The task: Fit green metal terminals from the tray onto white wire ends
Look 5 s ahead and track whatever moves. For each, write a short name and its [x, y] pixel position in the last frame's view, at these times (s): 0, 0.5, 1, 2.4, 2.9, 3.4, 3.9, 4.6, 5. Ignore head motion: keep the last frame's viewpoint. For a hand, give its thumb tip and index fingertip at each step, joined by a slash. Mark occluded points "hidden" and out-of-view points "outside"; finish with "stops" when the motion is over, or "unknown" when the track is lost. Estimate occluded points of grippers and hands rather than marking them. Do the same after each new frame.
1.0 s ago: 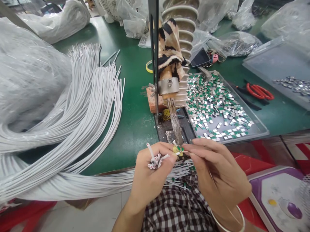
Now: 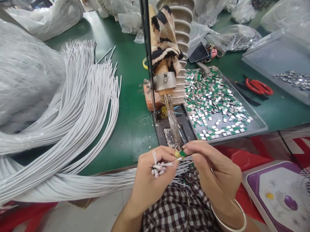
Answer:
bundle of white wires: [158, 168] [152, 161] [154, 166] [153, 169] [156, 163] [156, 163] [155, 164] [153, 166] [161, 165]
thin solder wire: [213, 189] [221, 206] [218, 196] [226, 153] [221, 150] [207, 167] [215, 161] [211, 175] [206, 165]
green metal terminal: [183, 153] [177, 146] [178, 149] hidden hidden hidden hidden hidden hidden
left hand: [176, 160]/[180, 167] [172, 151]/[176, 159] [174, 156]/[176, 164] [176, 163]/[179, 166] [171, 153]/[175, 161] [172, 152]/[178, 160] [170, 154]/[176, 162] [171, 155]/[178, 162] [177, 157]/[181, 164]
right hand: [191, 152]/[186, 148] [187, 151]/[184, 148] [192, 155]/[187, 153] [205, 128]/[201, 132] [200, 131]/[197, 133] [184, 153]/[186, 153] [198, 149]/[194, 149] [190, 160]/[187, 156] [188, 149]/[185, 153]

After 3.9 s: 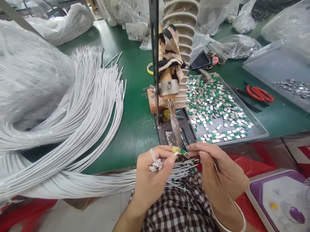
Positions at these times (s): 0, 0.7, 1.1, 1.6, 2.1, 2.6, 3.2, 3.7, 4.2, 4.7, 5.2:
bundle of white wires: [156, 165] [154, 167] [162, 166] [156, 162] [152, 159] [164, 168] [168, 189] [163, 184] [164, 178] [162, 178] [161, 169]
thin solder wire: [215, 164] [211, 177] [205, 167] [214, 171] [208, 177] [212, 179] [191, 198] [205, 182] [211, 182] [222, 144] [214, 159]
green metal terminal: [185, 153] [184, 152] [183, 151] [181, 150] [178, 149] [185, 155] hidden hidden hidden hidden hidden
left hand: [172, 156]/[177, 164] [172, 156]/[178, 163] [178, 159]/[181, 166] [174, 156]/[176, 163] [174, 155]/[174, 162] [179, 162]/[182, 170] [179, 190]/[184, 165] [178, 172]/[180, 188] [177, 168]/[178, 183] [182, 170]/[189, 171] [178, 162]/[181, 166]
right hand: [199, 152]/[194, 152] [190, 163]/[188, 157] [189, 151]/[186, 156] [194, 157]/[190, 155] [188, 158]/[184, 156] [190, 156]/[187, 155] [175, 184]/[173, 189] [187, 177]/[184, 176] [188, 170]/[187, 177] [205, 124]/[206, 129] [195, 148]/[196, 154]

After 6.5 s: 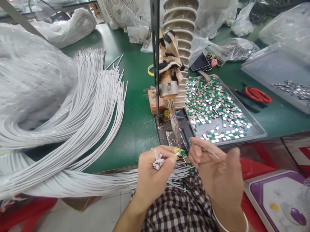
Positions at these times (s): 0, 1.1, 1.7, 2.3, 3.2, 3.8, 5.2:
bundle of white wires: [158, 162] [154, 162] [157, 159] [153, 156] [161, 165] [154, 157] [154, 183]
thin solder wire: [210, 151] [200, 152] [195, 151] [210, 178] [213, 176] [207, 177] [194, 213]
green metal terminal: [185, 156] [182, 153] [183, 150] [177, 147] [183, 155] [180, 147] hidden
left hand: [172, 156]/[178, 164] [171, 155]/[176, 163] [174, 155]/[176, 162] [173, 152]/[174, 160] [176, 159]/[179, 168] [173, 151]/[177, 160] [146, 168]/[172, 181]
right hand: [226, 147]/[194, 144] [200, 152]/[196, 152] [195, 150]/[194, 143] [187, 156]/[186, 151] [188, 155]/[188, 158] [189, 152]/[190, 148] [165, 200]/[166, 188]

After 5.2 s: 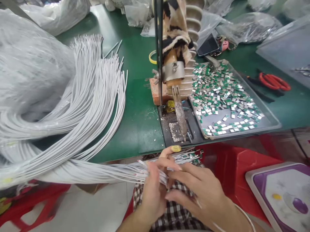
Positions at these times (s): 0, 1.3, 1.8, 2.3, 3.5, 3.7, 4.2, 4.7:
bundle of white wires: [157, 174] [172, 175] [168, 164] [168, 156] [163, 148] [160, 148] [169, 154] [160, 146]
thin solder wire: [199, 204] [247, 182] [230, 135] [229, 160] [218, 170] [217, 171] [213, 169] [213, 163]
green metal terminal: hidden hidden hidden [194, 142] [188, 141] [187, 141] [188, 145] [184, 141]
left hand: [148, 159]/[176, 172] [195, 167]/[194, 175] [187, 164]/[187, 164] [181, 150]/[186, 159] [175, 143]/[180, 155] [174, 144]/[181, 155] [181, 149]/[181, 162] [176, 147]/[178, 157]
right hand: [169, 190]/[169, 179] [196, 165]/[195, 179] [211, 112]/[209, 117] [198, 145]/[203, 146] [198, 148]/[193, 140] [197, 149]/[192, 141] [193, 144]/[189, 147] [196, 147]/[194, 145]

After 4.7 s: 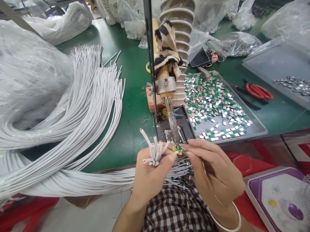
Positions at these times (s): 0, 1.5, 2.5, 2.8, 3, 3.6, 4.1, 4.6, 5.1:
bundle of white wires: [155, 153] [166, 177] [158, 175] [160, 167] [161, 162] [161, 161] [160, 163] [156, 157] [165, 160]
thin solder wire: [205, 170] [213, 188] [240, 156] [229, 148] [215, 161] [207, 178] [217, 172] [218, 181] [215, 173]
green metal terminal: hidden hidden hidden hidden [189, 149] [183, 151] [183, 154] [181, 148] [182, 150]
left hand: [170, 154]/[172, 165] [180, 172]/[183, 173] [178, 167]/[182, 165] [176, 162]/[180, 162] [174, 158]/[181, 164] [173, 156]/[182, 163] [172, 156]/[179, 164] [169, 152]/[176, 160] [176, 157]/[180, 166]
right hand: [189, 154]/[187, 152] [188, 169]/[186, 172] [202, 135]/[201, 138] [202, 132]/[202, 136] [192, 149]/[192, 147] [187, 152]/[182, 148] [194, 158]/[190, 152] [190, 158]/[186, 152] [186, 150]/[185, 158]

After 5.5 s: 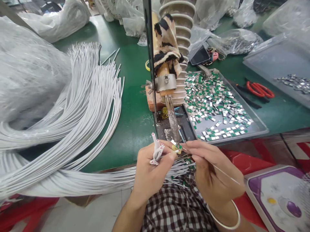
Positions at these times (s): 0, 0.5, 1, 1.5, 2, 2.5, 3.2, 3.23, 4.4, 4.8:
bundle of white wires: [157, 153] [153, 154] [161, 158] [178, 180] [168, 173] [162, 162] [160, 161] [159, 160] [156, 155] [162, 161]
thin solder wire: [222, 171] [220, 179] [217, 155] [225, 182] [225, 172] [224, 140] [221, 167] [225, 172] [219, 184] [220, 170]
left hand: [172, 152]/[174, 163] [169, 152]/[174, 160] [173, 156]/[177, 164] [182, 173]/[185, 180] [177, 166]/[182, 172] [173, 156]/[178, 165] [171, 154]/[178, 164] [171, 154]/[177, 163] [171, 152]/[176, 162] [174, 155]/[179, 162]
right hand: [193, 154]/[188, 151] [189, 155]/[184, 153] [217, 155]/[198, 151] [186, 172]/[192, 177] [199, 152]/[195, 160] [200, 128]/[199, 132] [197, 155]/[193, 148] [195, 156]/[191, 150] [188, 158]/[185, 152] [191, 153]/[187, 155]

